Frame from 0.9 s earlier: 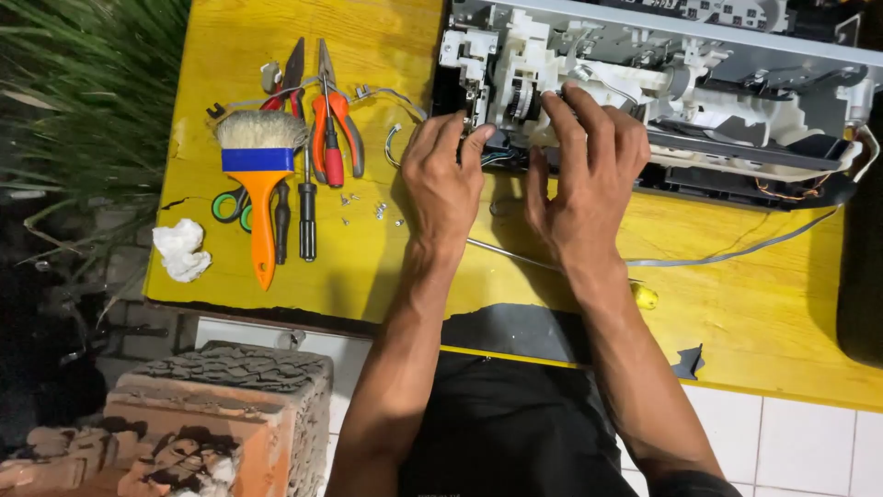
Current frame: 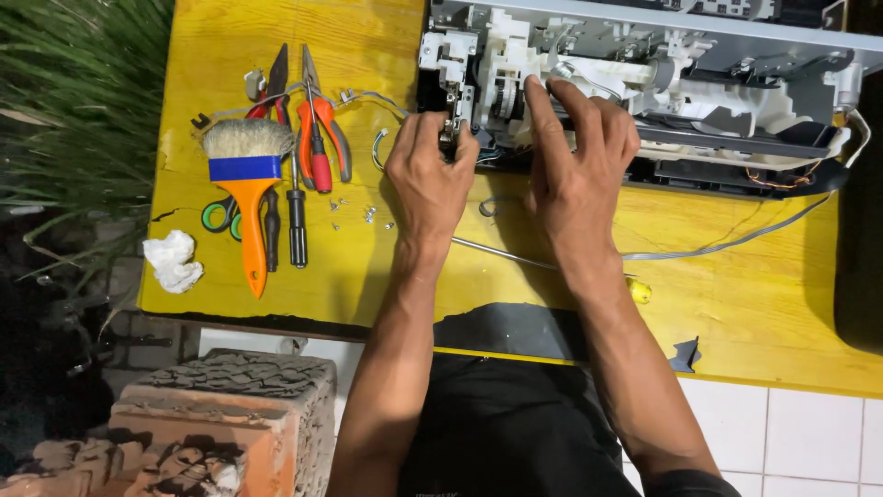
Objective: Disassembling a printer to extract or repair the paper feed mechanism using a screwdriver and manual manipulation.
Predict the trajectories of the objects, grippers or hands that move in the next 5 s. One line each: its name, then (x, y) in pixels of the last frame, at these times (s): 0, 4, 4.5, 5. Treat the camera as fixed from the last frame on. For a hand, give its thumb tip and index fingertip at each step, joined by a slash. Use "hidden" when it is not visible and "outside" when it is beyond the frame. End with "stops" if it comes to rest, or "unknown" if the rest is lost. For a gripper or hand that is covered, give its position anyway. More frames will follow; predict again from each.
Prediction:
left hand: (457, 124)/(445, 122) (449, 145)/(436, 131) (419, 153)/(437, 132) (420, 154)/(436, 125)
right hand: (561, 127)/(543, 82) (422, 1)/outside unknown

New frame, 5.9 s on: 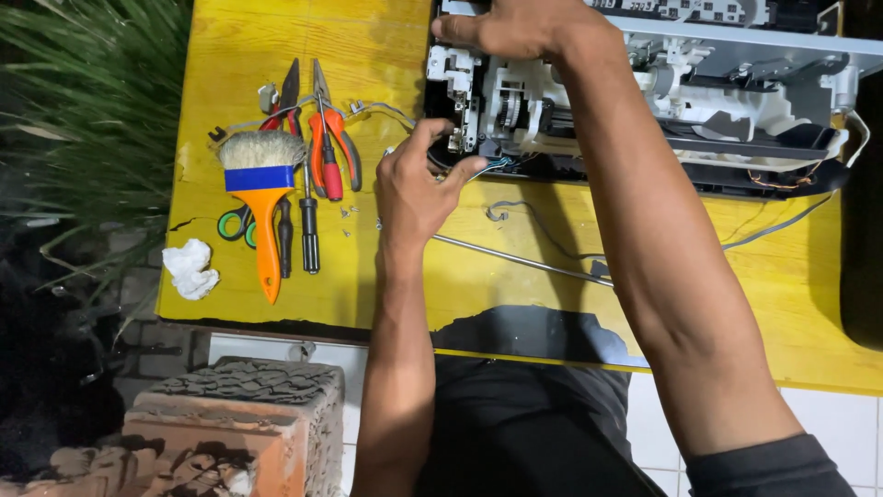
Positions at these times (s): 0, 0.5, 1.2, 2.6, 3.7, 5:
left hand: (480, 156)/(448, 133) (466, 150)/(447, 134) (464, 158)/(450, 111) (474, 158)/(459, 124) (483, 191)/(470, 162) (472, 152)/(450, 122)
right hand: (436, 26)/(482, 24) (440, 27)/(477, 12) (441, 27)/outside (622, 140)/(669, 110) (566, 169)/(593, 129) (502, 156)/(537, 179)

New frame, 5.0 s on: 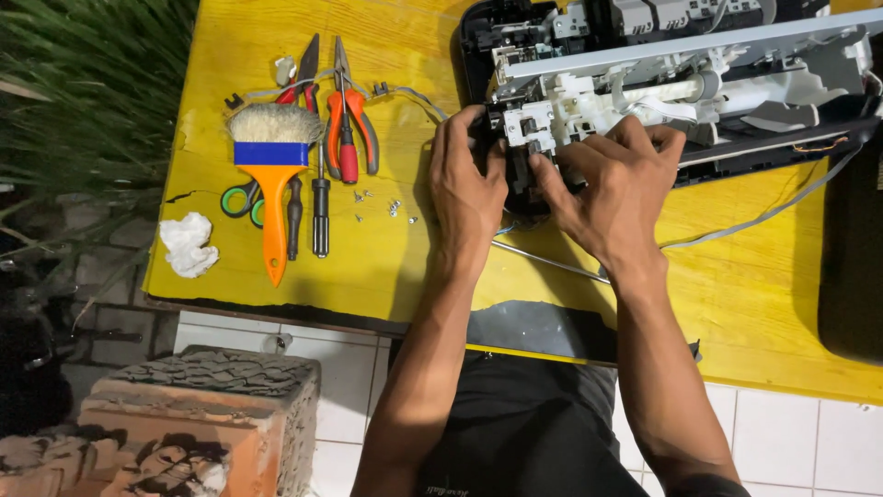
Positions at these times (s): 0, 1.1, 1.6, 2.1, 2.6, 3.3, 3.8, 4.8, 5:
opened printer chassis: (676, 86) (680, 82) (685, 90) (675, 89) (679, 84) (675, 77) (679, 75) (686, 67) (683, 64)
left hand: (497, 144)/(480, 111) (494, 141)/(496, 125) (495, 168)/(503, 153) (497, 187)/(516, 181) (508, 195)/(530, 189) (515, 203)/(540, 196) (528, 191)/(543, 176) (562, 199)/(541, 139) (543, 185)/(520, 128)
right hand: (534, 149)/(564, 175) (542, 194)/(594, 124) (561, 212)/(585, 171) (593, 230)/(613, 200) (615, 242)/(633, 194) (641, 242)/(651, 183) (607, 215)/(635, 196) (603, 210)/(633, 195) (577, 208)/(615, 188)

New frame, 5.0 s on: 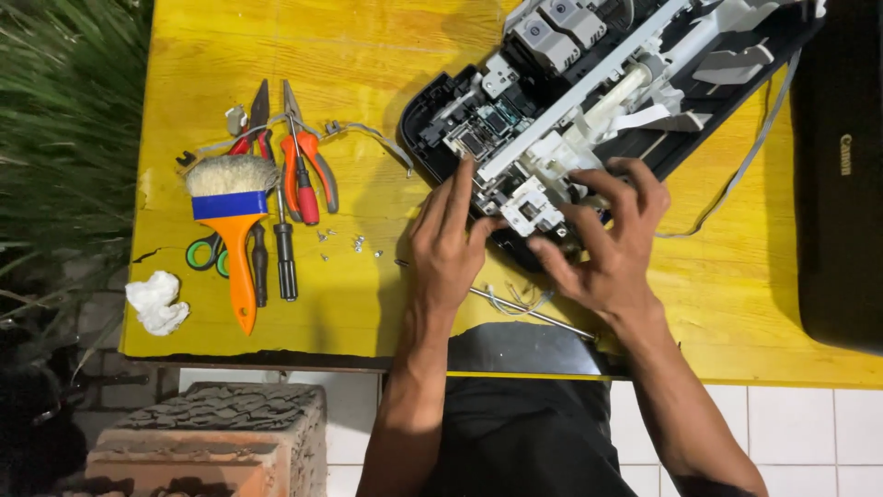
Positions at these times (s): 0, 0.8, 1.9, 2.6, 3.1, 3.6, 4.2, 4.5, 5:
opened printer chassis: (613, 88) (599, 75) (638, 100) stops
long yellow-handled screwdriver: (513, 306) (513, 306) (513, 306) (501, 300) (613, 278) (723, 223) (491, 53) (486, 25) outside
left hand: (501, 210)/(465, 162) (445, 200)/(440, 144) (434, 152)/(431, 85) (422, 161)/(431, 138) (515, 236)/(532, 232) (538, 156)/(551, 139) (506, 78)/(505, 45) (481, 89)/(489, 51) (472, 75)/(479, 64)
right hand: (527, 238)/(564, 213) (553, 208)/(597, 146) (544, 177)/(573, 140) (490, 295)/(494, 288) (564, 258)/(553, 261) (713, 179)/(747, 170) outside/(530, 33) (478, 20)/(496, 41) (481, 25)/(486, 24)

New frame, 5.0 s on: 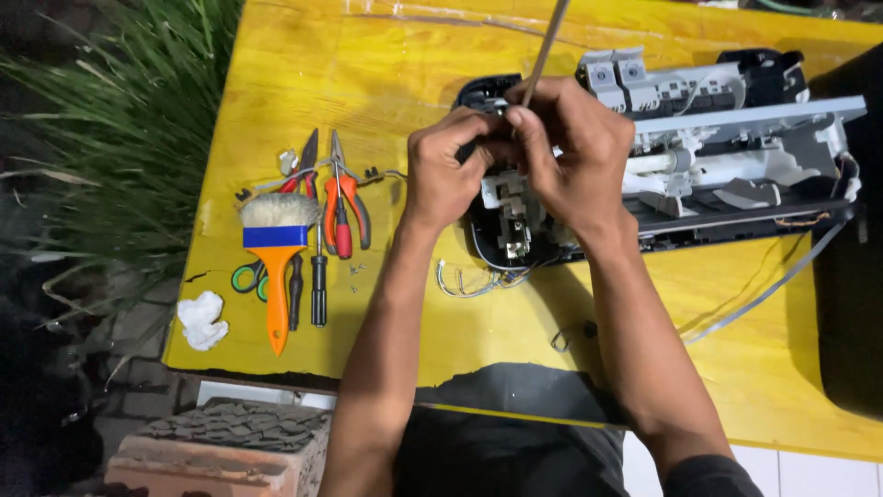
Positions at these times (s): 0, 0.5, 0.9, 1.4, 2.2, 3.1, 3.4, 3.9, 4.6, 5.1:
long yellow-handled screwdriver: (552, 28) (552, 48) (540, 56) (547, 46) (563, 36) (591, 49) (568, 50) (572, 100) (581, 91) (572, 106)
left hand: (502, 134)/(509, 127) (504, 137)/(511, 122) (501, 136)/(508, 121) (505, 135)/(510, 123) (517, 142)/(514, 125) (516, 139)/(518, 129) (507, 137)/(511, 135) (505, 145)/(514, 146) stops
right hand: (513, 100)/(517, 99) (511, 107)/(518, 102) (505, 111)/(505, 104) (510, 111)/(515, 106) (509, 107)/(519, 108) (527, 114)/(530, 105) (519, 114)/(519, 120) (512, 131)/(507, 140) (514, 126)/(505, 135) (509, 130)/(499, 136)

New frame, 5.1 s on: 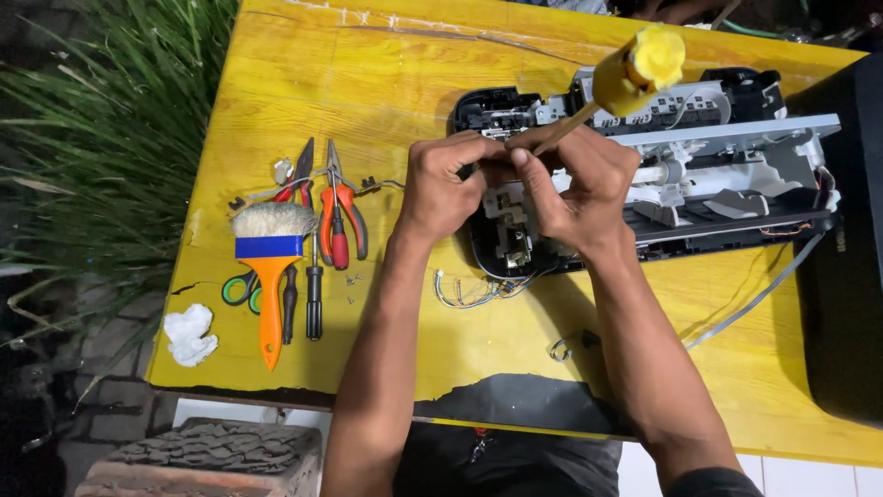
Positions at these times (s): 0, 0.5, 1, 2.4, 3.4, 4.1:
long yellow-handled screwdriver: (579, 119) (595, 117) (575, 123) (655, 102) (594, 66) (584, 67)
left hand: (491, 158)/(516, 157) (505, 156)/(522, 157) (498, 159)/(513, 156) (525, 154)/(539, 151) (519, 146)/(522, 148) (517, 149)/(518, 145)
right hand: (516, 141)/(506, 148) (523, 142)/(514, 145) (510, 144)/(503, 148) (555, 133)/(544, 113) (538, 120)/(538, 109) (532, 125)/(528, 124)

